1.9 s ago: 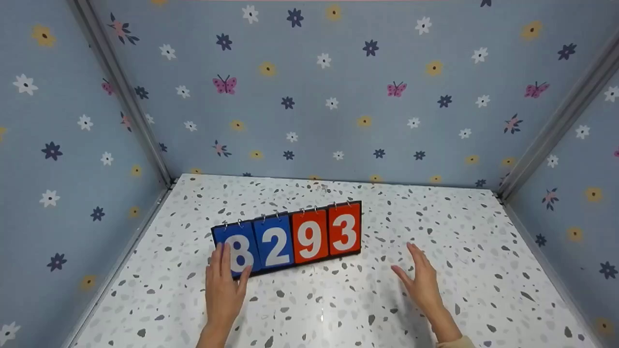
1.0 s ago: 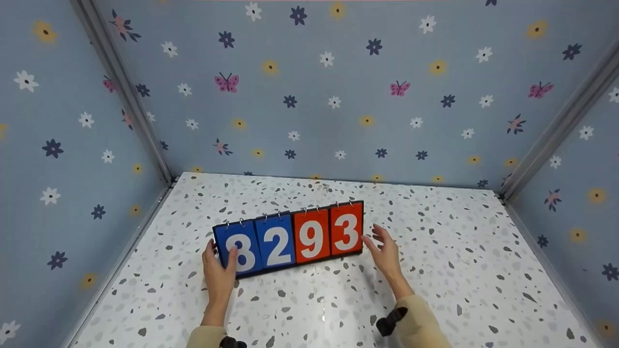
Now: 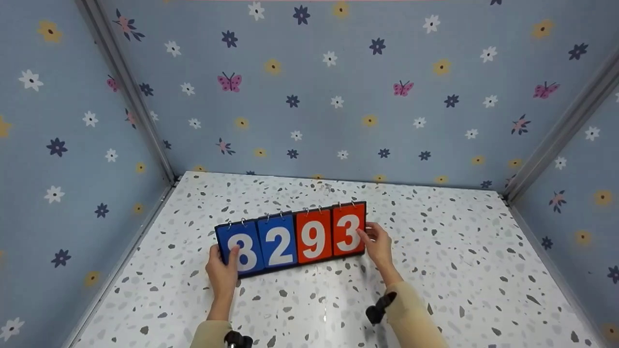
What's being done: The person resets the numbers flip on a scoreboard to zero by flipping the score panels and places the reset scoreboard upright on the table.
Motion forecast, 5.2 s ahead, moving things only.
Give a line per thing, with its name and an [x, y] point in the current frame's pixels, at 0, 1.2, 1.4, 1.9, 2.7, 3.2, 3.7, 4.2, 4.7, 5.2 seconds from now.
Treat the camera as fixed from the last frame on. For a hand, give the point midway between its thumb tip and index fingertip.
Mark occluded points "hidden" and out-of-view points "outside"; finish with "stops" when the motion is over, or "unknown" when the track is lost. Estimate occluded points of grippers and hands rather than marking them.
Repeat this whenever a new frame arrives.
flip scoreboard with blue and red number cards: [292, 240] [313, 251] [319, 252] [334, 258] [350, 270] stops
left hand: [226, 240] [244, 245] [249, 244] [263, 246] [278, 253] stops
right hand: [353, 222] [374, 240] [380, 243] [396, 254] [415, 269] [418, 274] [423, 276] [415, 276] [415, 277] [416, 282]

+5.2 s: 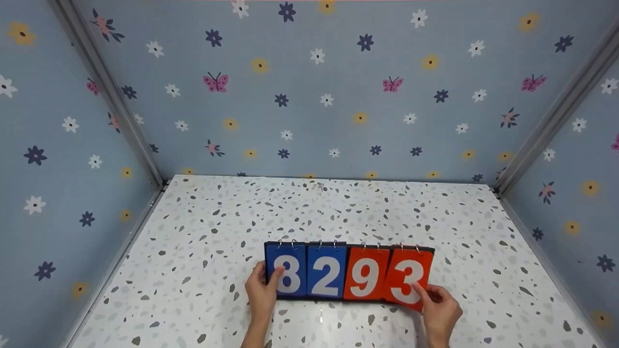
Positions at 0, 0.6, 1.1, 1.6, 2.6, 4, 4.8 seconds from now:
right hand: [411, 278] [417, 277] [430, 272] [437, 235] [410, 212] [424, 263] [412, 273]

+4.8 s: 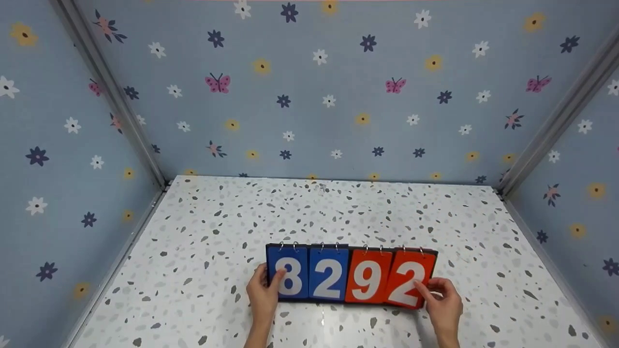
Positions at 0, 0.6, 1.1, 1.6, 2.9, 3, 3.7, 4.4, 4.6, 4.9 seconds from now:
right hand: [415, 275] [421, 277] [427, 276] [433, 278] [427, 213] [426, 212] [415, 219] [428, 241] [433, 249] [430, 263]

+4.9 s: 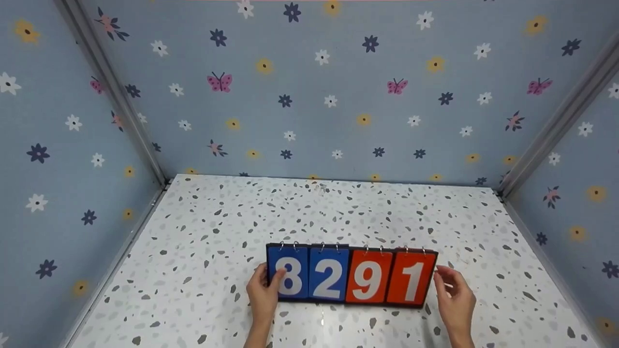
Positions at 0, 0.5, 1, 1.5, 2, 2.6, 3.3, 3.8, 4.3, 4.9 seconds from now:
right hand: [430, 264] [424, 268] [415, 276] [425, 275] [435, 267] [438, 231] [420, 215] [422, 220] [407, 243] [386, 267]

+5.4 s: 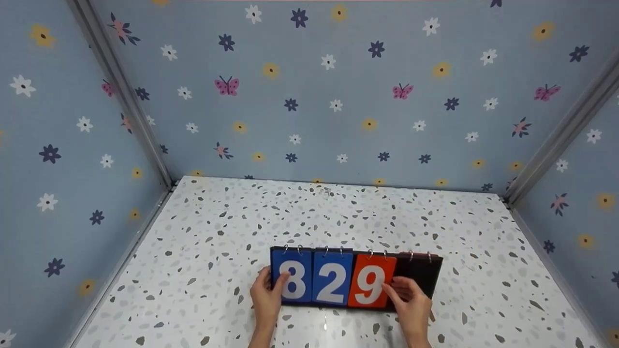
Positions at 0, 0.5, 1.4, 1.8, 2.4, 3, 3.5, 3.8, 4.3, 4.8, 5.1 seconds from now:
right hand: [381, 277] [380, 276] [388, 283] [392, 282] [395, 279] [396, 268] [399, 244] [396, 230] [388, 215] [390, 221] [396, 234]

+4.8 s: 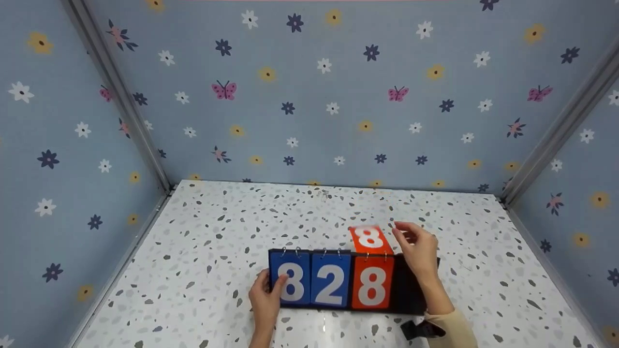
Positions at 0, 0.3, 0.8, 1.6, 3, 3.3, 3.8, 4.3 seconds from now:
right hand: [387, 222] [393, 235] [384, 265] [377, 278] [386, 285] [388, 283] [394, 266] [394, 236]

